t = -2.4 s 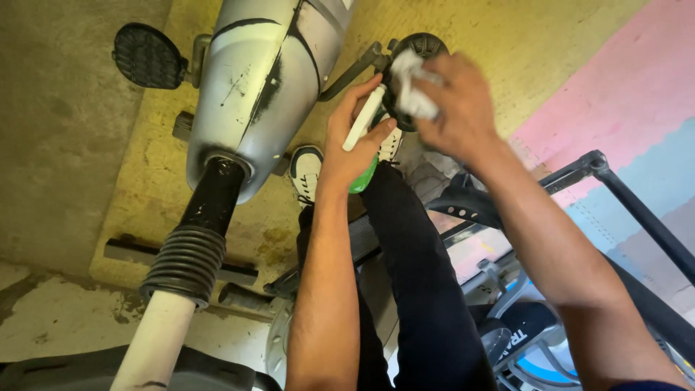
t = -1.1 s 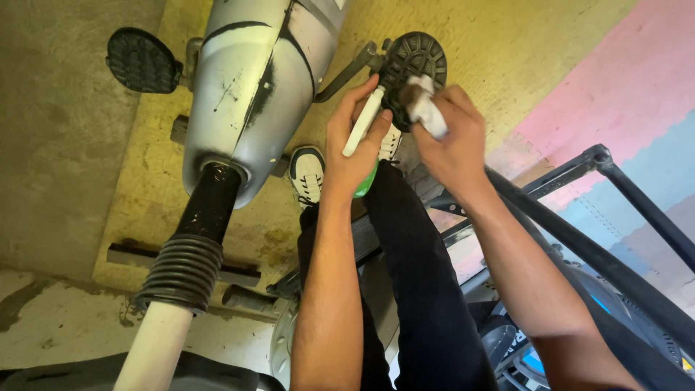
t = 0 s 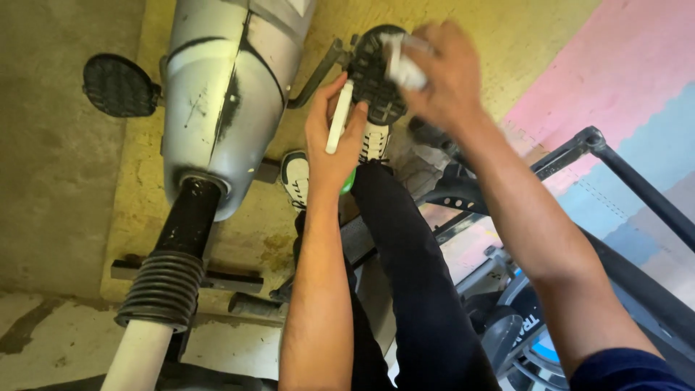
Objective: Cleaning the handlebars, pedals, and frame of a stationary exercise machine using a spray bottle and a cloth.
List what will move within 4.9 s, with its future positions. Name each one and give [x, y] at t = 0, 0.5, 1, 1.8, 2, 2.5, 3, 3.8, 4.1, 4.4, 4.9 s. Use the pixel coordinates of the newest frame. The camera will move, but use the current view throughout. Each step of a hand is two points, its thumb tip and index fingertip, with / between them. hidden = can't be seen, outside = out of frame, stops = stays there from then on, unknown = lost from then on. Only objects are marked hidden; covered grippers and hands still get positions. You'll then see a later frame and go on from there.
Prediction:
green spray bottle with white trigger head: [338, 133] [338, 132] [338, 135] [338, 133] [338, 131] [338, 122] [340, 117] [342, 119] [340, 117] [343, 117] [346, 113]
stained white cloth: [403, 63] [396, 75] [398, 72] [390, 42] [390, 65] [385, 64] [384, 68] [409, 64] [417, 52] [423, 50] [450, 32]
black oval pedal: [379, 74] [379, 72] [379, 73] [370, 73] [374, 66] [371, 62] [380, 51] [379, 61] [378, 62] [384, 63] [389, 59]
left hand: [364, 105]/[348, 75] [364, 108]/[348, 77] [365, 109]/[347, 80] [364, 108]/[347, 81] [363, 104]/[346, 78] [364, 98]/[345, 72] [364, 97]/[348, 72] [367, 95]/[348, 71] stops
right hand: [398, 69]/[400, 51] [400, 88]/[393, 65] [402, 94]/[398, 67] [394, 65]/[396, 21] [390, 88]/[393, 46] [381, 92]/[387, 46] [374, 93]/[385, 52] [400, 93]/[410, 54] [412, 75]/[420, 43] [422, 64]/[424, 38] [441, 51]/[449, 17]

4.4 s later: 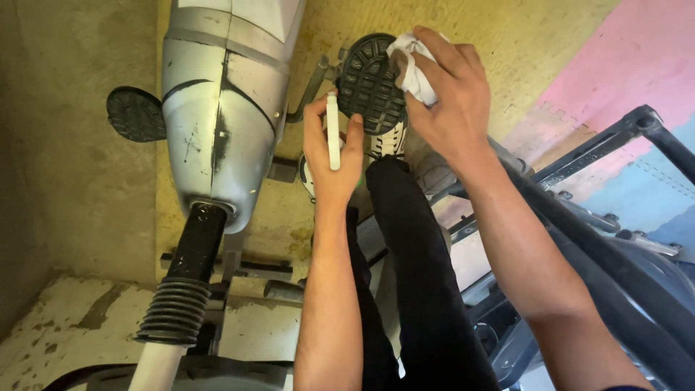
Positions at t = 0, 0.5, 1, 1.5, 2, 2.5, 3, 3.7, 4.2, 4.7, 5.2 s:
stained white cloth: [413, 68] [439, 49] [397, 81] [402, 130] [414, 81] [405, 84] [409, 104] [404, 96] [393, 105] [387, 123] [388, 107]
right hand: [413, 82]/[412, 56] [432, 68]/[436, 34] [391, 113]/[396, 70] [399, 150]/[400, 126] [413, 93]/[416, 80] [409, 80]/[404, 78] [406, 111]/[408, 96] [393, 115]/[400, 83] [379, 120]/[392, 90] [378, 144]/[386, 112] [385, 125]/[387, 96]

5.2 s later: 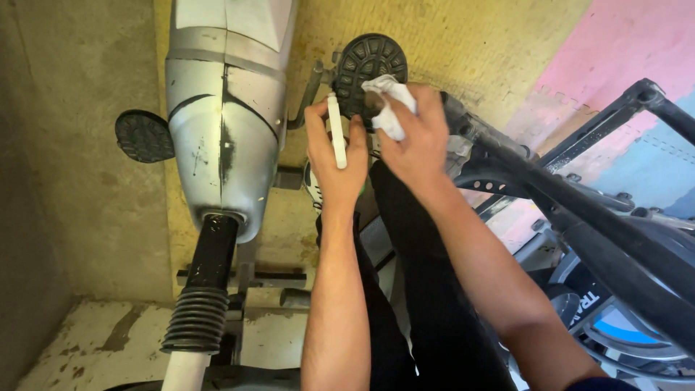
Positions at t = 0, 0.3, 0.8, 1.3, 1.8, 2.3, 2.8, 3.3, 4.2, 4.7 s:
green spray bottle with white trigger head: [339, 142] [338, 141] [341, 140] [339, 139] [339, 141] [333, 143] [332, 144] [331, 145] [325, 145] [323, 146]
stained white cloth: [388, 104] [395, 98] [399, 97] [381, 109] [395, 114] [387, 130] [399, 136] [410, 138] [377, 140] [381, 132]
left hand: [355, 120]/[334, 104] [354, 116]/[334, 102] [358, 116]/[337, 103] [354, 120]/[334, 101] [357, 119]/[335, 102] [345, 117]/[334, 102] [344, 120]/[330, 103] [344, 119]/[329, 102] [341, 118]/[329, 99] [333, 132]/[330, 100]
right hand: [386, 122]/[385, 94] [389, 118]/[391, 90] [391, 117]/[389, 90] [381, 136]/[372, 103] [393, 136]/[386, 107] [386, 149]/[383, 121] [392, 151]/[393, 125] [403, 150]/[401, 129] [376, 165]/[366, 129] [380, 157]/[366, 118]

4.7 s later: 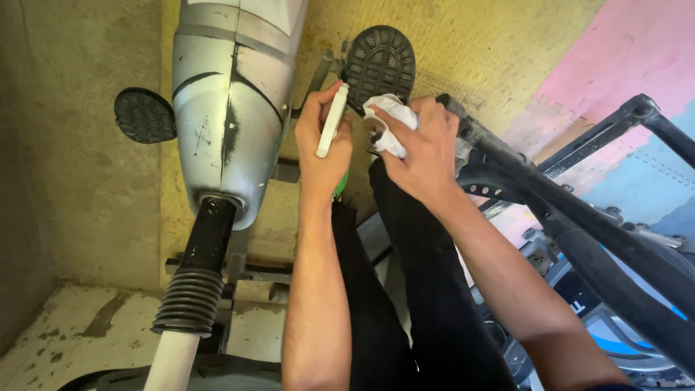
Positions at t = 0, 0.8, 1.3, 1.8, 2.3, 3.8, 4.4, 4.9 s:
green spray bottle with white trigger head: [330, 134] [333, 130] [344, 128] [348, 124] [346, 127] stops
stained white cloth: [390, 123] [385, 100] [392, 43] [384, 36] [362, 40] [401, 40] [387, 50] [390, 44]
black oval pedal: [378, 73] [380, 65] [370, 74] [369, 76] hidden [370, 81] [366, 83] [365, 83]
left hand: [342, 120]/[341, 86] [345, 118]/[342, 84] [366, 101]/[347, 81] [366, 99]/[347, 83] [362, 102]/[345, 84] stops
right hand: [386, 148]/[376, 107] [383, 125]/[374, 84] [386, 67]/[393, 32] [386, 58]/[373, 20] [374, 82]/[352, 50] [403, 72]/[393, 42] [394, 84]/[379, 64] [403, 74]/[384, 56]

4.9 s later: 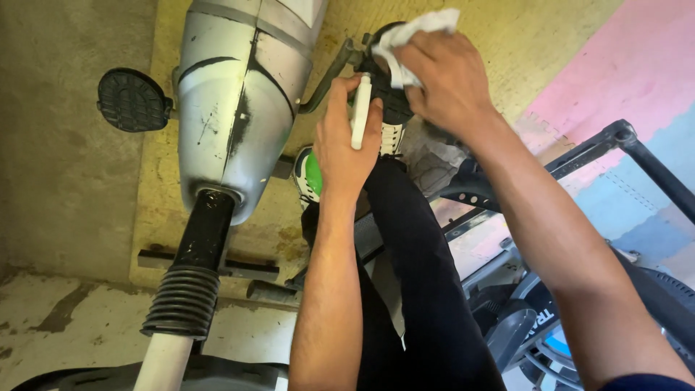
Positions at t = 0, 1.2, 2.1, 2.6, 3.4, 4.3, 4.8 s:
green spray bottle with white trigger head: [357, 127] [359, 128] [356, 129] [357, 129] [353, 121] [362, 140] [380, 125]
stained white cloth: [408, 43] [400, 41] [420, 76] [392, 57] [475, 92] [451, 27] [459, 45]
black oval pedal: [384, 80] [386, 87] [395, 63] [398, 33] [400, 69] [402, 63] [402, 55]
left hand: [377, 100]/[359, 79] [375, 102]/[361, 79] [377, 104]/[359, 79] [372, 110]/[358, 84] [367, 102]/[357, 77] [380, 109]/[361, 88] [406, 88]/[359, 66]
right hand: [417, 75]/[402, 55] [405, 76]/[388, 52] [417, 106]/[406, 79] [390, 90]/[381, 64] [472, 94]/[471, 78] [458, 27]/[456, 14] [471, 40]/[470, 41]

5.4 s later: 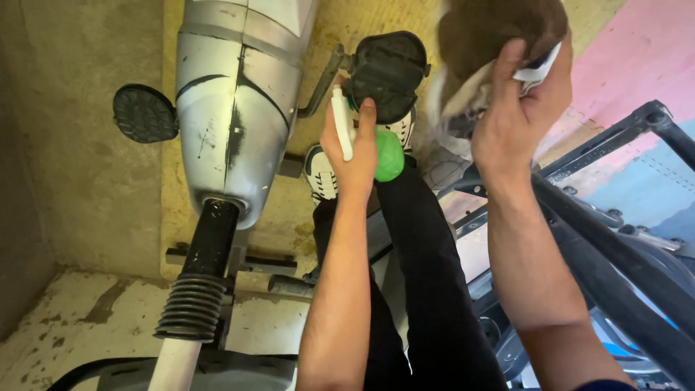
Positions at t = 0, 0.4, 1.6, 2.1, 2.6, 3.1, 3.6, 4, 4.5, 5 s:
green spray bottle with white trigger head: [354, 138] [347, 144] [347, 145] [349, 145] [347, 143] [346, 141] [344, 139] [342, 134] [344, 132] [331, 188]
stained white cloth: [494, 54] [373, 42] [397, 92] [443, 89] [412, 98] [468, 71] [449, 91] [393, 54] [413, 69] [349, 65]
black oval pedal: [387, 76] [370, 93] [384, 74] [381, 83] [380, 80] [386, 81] [384, 80] [367, 86] [377, 77] hidden
left hand: [371, 103]/[346, 84] [371, 115]/[357, 113] [369, 123]/[354, 100] [371, 123]/[353, 102] [370, 121]/[352, 101] [368, 121]/[352, 99] [364, 120]/[348, 96] [358, 118]/[347, 91] [357, 115]/[344, 91] [339, 166]/[324, 147]
right hand: [496, 61]/[493, 41] [367, 94]/[358, 36] [400, 132]/[368, 96] [425, 125]/[416, 93] [422, 127]/[406, 113] [472, 110]/[462, 89] [462, 103]/[463, 81] [387, 94]/[371, 61] [402, 104]/[398, 85] [327, 112]/[317, 96]

